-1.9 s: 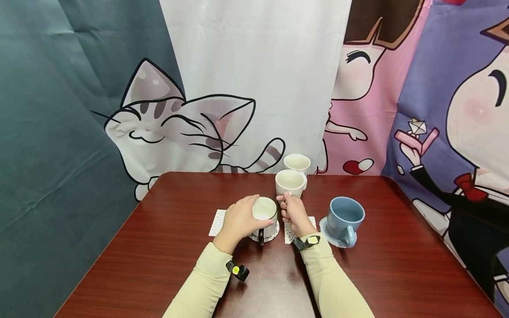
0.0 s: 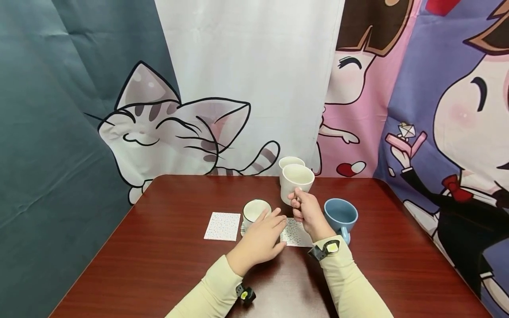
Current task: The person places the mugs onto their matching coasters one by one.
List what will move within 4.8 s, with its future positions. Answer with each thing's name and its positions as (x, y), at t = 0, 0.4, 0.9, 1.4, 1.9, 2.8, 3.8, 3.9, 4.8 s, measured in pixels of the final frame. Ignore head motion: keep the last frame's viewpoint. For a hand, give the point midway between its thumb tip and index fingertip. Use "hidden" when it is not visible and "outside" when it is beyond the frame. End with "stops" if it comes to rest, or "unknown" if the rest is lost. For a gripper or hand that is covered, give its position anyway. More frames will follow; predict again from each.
large white mug: (297, 183) (299, 182) (297, 185) (297, 195) (301, 208) (299, 215) stops
left hand: (286, 234) (295, 250) (291, 259) (289, 263) unknown
right hand: (293, 194) (295, 194) (294, 197) (300, 209) (306, 225) (307, 233) (314, 218) (312, 218) (308, 220)

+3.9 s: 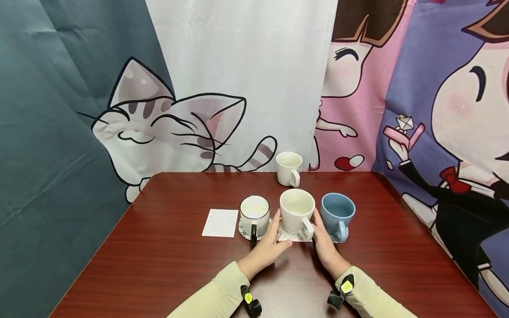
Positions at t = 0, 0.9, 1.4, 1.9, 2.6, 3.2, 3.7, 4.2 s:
left hand: (285, 227) (285, 216) (285, 216) (283, 206) (243, 189) (242, 204) stops
right hand: (309, 214) (305, 215) (306, 216) (308, 207) (275, 207) (265, 219) stops

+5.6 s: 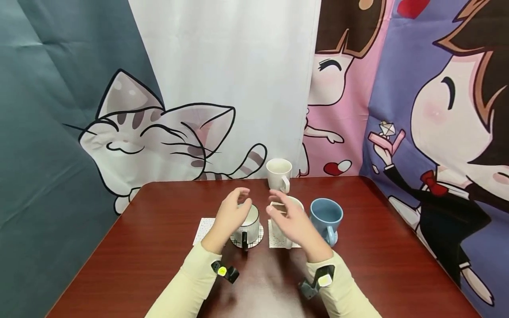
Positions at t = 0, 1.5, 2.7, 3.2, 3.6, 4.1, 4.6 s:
large white mug: (278, 174) (279, 173) (279, 172) (277, 171) (275, 158) (264, 154) (241, 161)
left hand: (249, 196) (283, 181) (288, 179) (285, 178) (280, 162) (266, 155) (237, 165)
right hand: (267, 201) (313, 181) (314, 181) (316, 181) (313, 182) (308, 184) (289, 194)

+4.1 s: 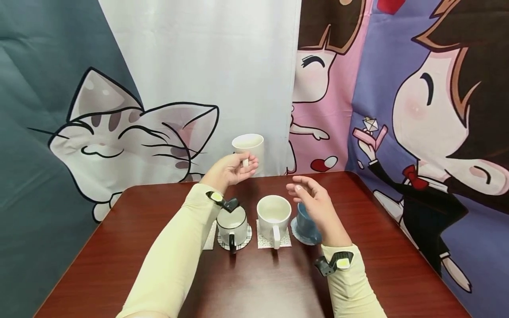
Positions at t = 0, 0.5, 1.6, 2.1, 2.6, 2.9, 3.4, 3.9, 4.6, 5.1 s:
large white mug: (249, 154) (224, 163) (187, 196) (187, 204) (190, 214) (191, 219) stops
left hand: (252, 155) (221, 166) (179, 208) (178, 220) (181, 230) (183, 235) (185, 240) (165, 217) (177, 223) (178, 222)
right hand: (294, 184) (274, 194) (196, 256) (202, 264) (202, 266) (202, 266) (202, 265) (202, 253) (201, 251) (202, 248)

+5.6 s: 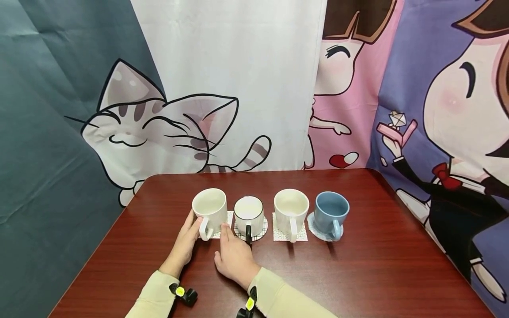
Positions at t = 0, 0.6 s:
left hand: (197, 211) (198, 199)

